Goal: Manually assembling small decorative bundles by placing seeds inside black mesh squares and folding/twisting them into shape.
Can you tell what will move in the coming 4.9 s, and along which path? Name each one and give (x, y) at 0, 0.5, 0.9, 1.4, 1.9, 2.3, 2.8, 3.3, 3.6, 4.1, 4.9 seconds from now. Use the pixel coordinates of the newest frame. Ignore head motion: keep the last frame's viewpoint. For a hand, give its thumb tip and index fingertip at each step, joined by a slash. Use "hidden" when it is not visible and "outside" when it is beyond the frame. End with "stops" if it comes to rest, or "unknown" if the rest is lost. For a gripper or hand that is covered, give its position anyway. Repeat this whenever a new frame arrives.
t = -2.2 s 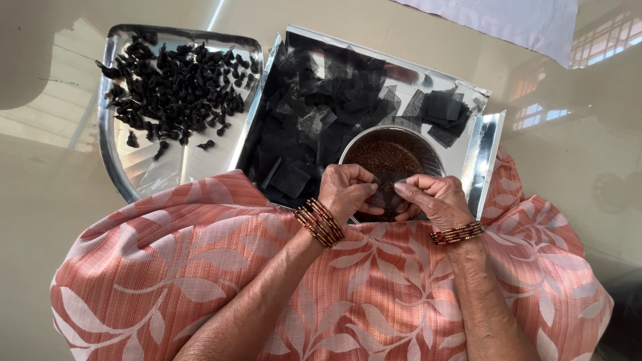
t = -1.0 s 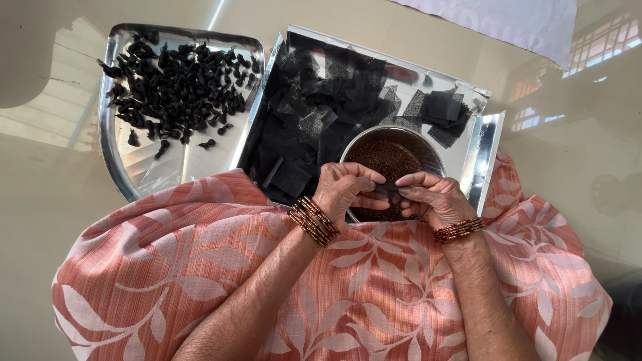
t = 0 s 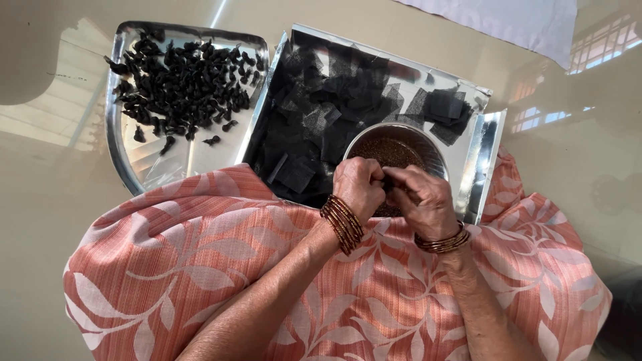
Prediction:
black mesh seed bundle: (386, 182) (396, 173) (401, 176) (407, 201) (413, 187) (412, 201) (411, 207) (414, 197) (404, 224) (411, 216) (413, 201)
left hand: (375, 180)/(379, 180) (386, 180)/(390, 173) (390, 178)/(391, 176) (402, 202)/(402, 199) (398, 183)/(398, 182) (403, 199)/(399, 200) (402, 199)/(406, 198) (401, 194)/(401, 195) (394, 219)/(402, 219) (402, 217)/(409, 211) (407, 200)/(408, 200)
right hand: (391, 189)/(386, 173) (398, 176)/(398, 169) (406, 179)/(412, 174) (429, 215)/(398, 188) (415, 199)/(415, 188) (416, 208)/(405, 187) (428, 230)/(405, 198) (415, 205)/(413, 184) (431, 241)/(400, 219) (420, 226)/(416, 213) (420, 202)/(417, 192)

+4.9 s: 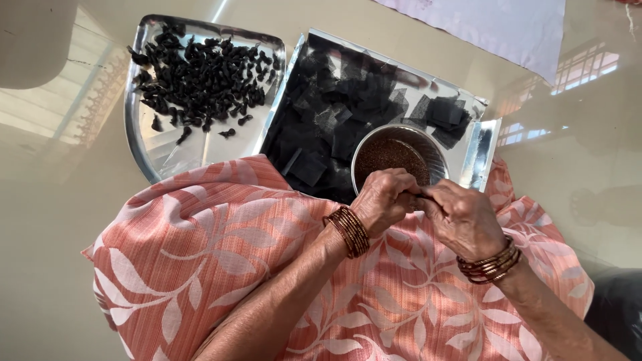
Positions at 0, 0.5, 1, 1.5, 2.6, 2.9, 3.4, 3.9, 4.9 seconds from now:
black mesh seed bundle: (419, 196) (420, 202) (418, 214) (413, 207) (415, 210) (418, 207) (429, 214) (417, 213) (415, 210)
left hand: (415, 195)/(415, 195) (422, 218)/(416, 201) (414, 223)/(413, 221) (416, 210)/(415, 214) (414, 209)/(413, 214) (413, 203)/(412, 207) (420, 226)/(424, 206) (407, 210)/(409, 208) (414, 214)/(414, 214)
right hand: (426, 198)/(423, 188) (426, 201)/(426, 195) (429, 230)/(422, 213) (413, 211)/(415, 199) (432, 228)/(423, 196) (436, 216)/(424, 196) (425, 213)/(420, 220) (427, 228)/(423, 212) (423, 218)/(423, 203)

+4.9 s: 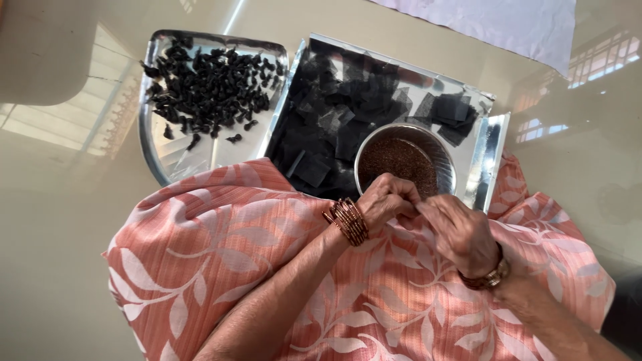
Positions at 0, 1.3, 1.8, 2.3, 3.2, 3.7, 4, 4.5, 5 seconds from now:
black mesh seed bundle: (417, 209) (430, 217) hidden hidden hidden hidden hidden hidden hidden
black mesh square: hidden hidden hidden hidden hidden hidden hidden (338, 130) (355, 134)
left hand: (416, 213)/(416, 213) (426, 218)/(423, 219) (312, 118)/(306, 114) (218, 89)/(210, 80) (406, 194)/(402, 188) (399, 191)/(401, 186) (330, 180)/(326, 177) (346, 159)/(346, 153) (348, 124)/(354, 131)
right hand: (426, 217)/(425, 201) (443, 221)/(439, 208) (357, 151)/(364, 161) (342, 133)/(341, 142) (445, 185)/(422, 194) (437, 188)/(430, 191) (418, 188)/(413, 194) (419, 190)/(415, 195) (417, 188)/(413, 188)

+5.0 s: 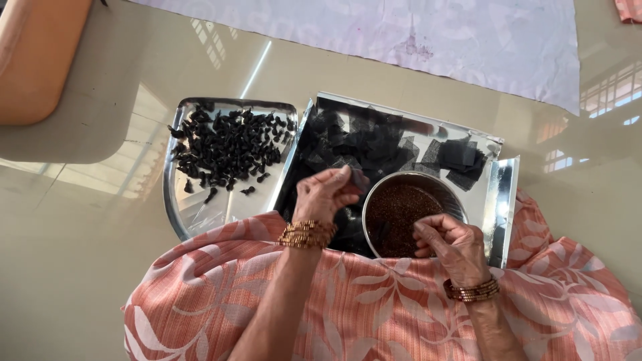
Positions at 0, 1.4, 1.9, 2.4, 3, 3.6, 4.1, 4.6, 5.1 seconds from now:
black mesh square: (352, 176) (404, 230) hidden hidden hidden hidden hidden hidden hidden
black mesh seed wrapper: hidden hidden hidden hidden (395, 220) (398, 233) (393, 212) (393, 213) (400, 226)
left hand: (345, 168)/(352, 174) (385, 221)/(393, 225) (336, 201)/(331, 198) (362, 175)/(359, 174) (377, 220)/(379, 227) (389, 222)/(387, 228) (386, 219)/(386, 211) (384, 219)/(385, 209) (396, 227)/(399, 219)
right hand: (420, 227)/(418, 226) (426, 230)/(418, 233) (395, 228)/(388, 230) (413, 228)/(407, 228) (433, 213)/(400, 213) (415, 224)/(414, 224) (400, 241)/(402, 241) (416, 227)/(414, 236) (411, 226)/(404, 229)

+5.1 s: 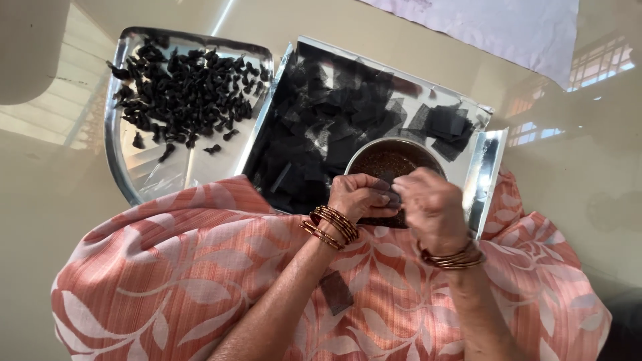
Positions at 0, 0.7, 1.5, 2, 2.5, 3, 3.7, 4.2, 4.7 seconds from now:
black mesh seed wrapper: (388, 193) (395, 189) (397, 199) (399, 196) (404, 196) (401, 196) stops
right hand: (404, 193)/(396, 196) (406, 193)/(405, 195) (402, 196)/(400, 195) (401, 197)/(402, 189) (418, 196)/(413, 190) (417, 196)/(413, 194) (410, 198)/(408, 194) (414, 196)/(410, 190) (413, 199)/(411, 195)

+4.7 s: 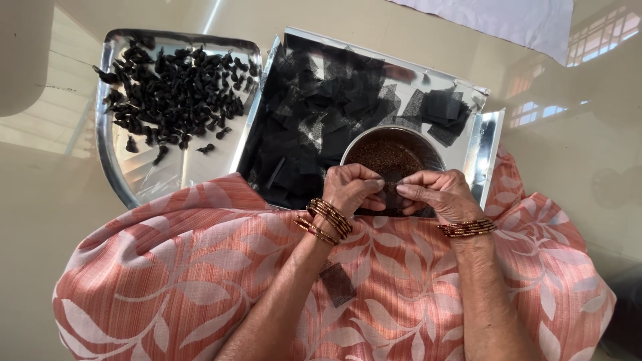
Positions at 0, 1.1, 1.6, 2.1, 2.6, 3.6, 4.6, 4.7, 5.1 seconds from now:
black mesh seed wrapper: (390, 191) (389, 182) (387, 187) (382, 181) (393, 184) (402, 184) (415, 203) (415, 205) (421, 212)
left hand: (381, 180)/(380, 181) (373, 180)/(381, 172) (379, 184)/(382, 183) (365, 169)/(368, 165) (386, 178)/(388, 180) (398, 190)/(401, 183) (408, 199)/(410, 198) (411, 204)/(412, 201) (408, 214)/(410, 213)
right hand: (403, 188)/(401, 185) (404, 190)/(395, 177) (391, 191)/(387, 184) (385, 189)/(378, 175) (397, 187)/(394, 180) (410, 182)/(412, 181) (431, 211)/(417, 193) (434, 212)/(417, 194) (425, 212)/(424, 215)

